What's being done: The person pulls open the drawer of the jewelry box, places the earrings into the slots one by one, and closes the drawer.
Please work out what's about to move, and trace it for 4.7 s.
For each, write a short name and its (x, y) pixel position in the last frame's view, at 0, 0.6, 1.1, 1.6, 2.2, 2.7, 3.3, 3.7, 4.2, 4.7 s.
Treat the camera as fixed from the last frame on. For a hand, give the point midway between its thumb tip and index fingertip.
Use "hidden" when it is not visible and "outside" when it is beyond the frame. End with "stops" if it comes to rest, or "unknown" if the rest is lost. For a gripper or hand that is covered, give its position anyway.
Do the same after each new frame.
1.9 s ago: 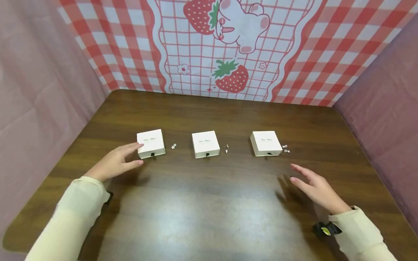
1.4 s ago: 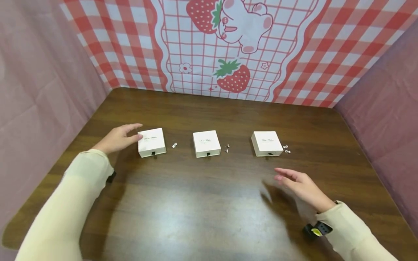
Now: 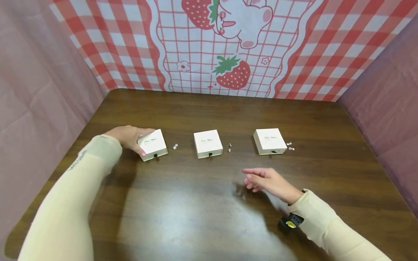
right hand: (248, 174) (235, 170) (203, 165) (179, 159) (169, 153) (166, 153) (163, 154) (164, 156) (166, 158) (168, 160)

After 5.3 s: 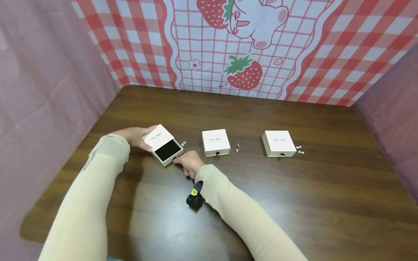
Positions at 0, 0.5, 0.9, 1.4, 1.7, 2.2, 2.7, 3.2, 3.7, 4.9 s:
right hand: (179, 162) (179, 164) (180, 166) (182, 168) (188, 164) (188, 137) (185, 145) stops

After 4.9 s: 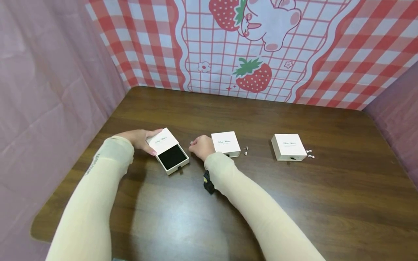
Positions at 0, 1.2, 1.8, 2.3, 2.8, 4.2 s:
small flower stud earring: (189, 149) (184, 144) (181, 145) (177, 147) stops
right hand: (195, 148) (189, 143) (185, 146) (182, 147) (183, 151) (182, 151)

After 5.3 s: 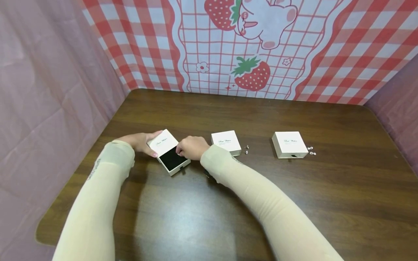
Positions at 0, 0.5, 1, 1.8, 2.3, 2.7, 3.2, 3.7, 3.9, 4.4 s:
right hand: (183, 154) (182, 155) (182, 155) (198, 141) (197, 143) (196, 144) stops

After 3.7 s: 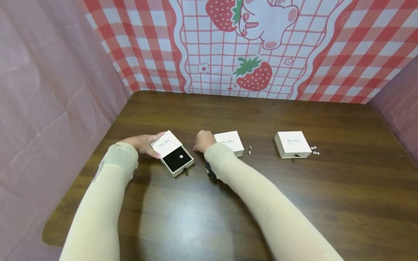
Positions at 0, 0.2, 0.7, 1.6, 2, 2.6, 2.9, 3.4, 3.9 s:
small flower stud earring: (194, 150) (194, 150) (193, 149) (190, 143) (180, 151) hidden hidden hidden (172, 159)
right hand: (199, 148) (199, 148) (199, 148) (200, 143) (192, 150) (183, 157) stops

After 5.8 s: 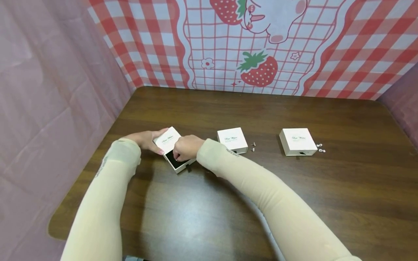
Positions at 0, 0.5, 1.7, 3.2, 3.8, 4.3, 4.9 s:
right hand: (182, 160) (182, 161) (195, 173) (190, 161) (185, 156) (184, 154) (199, 163)

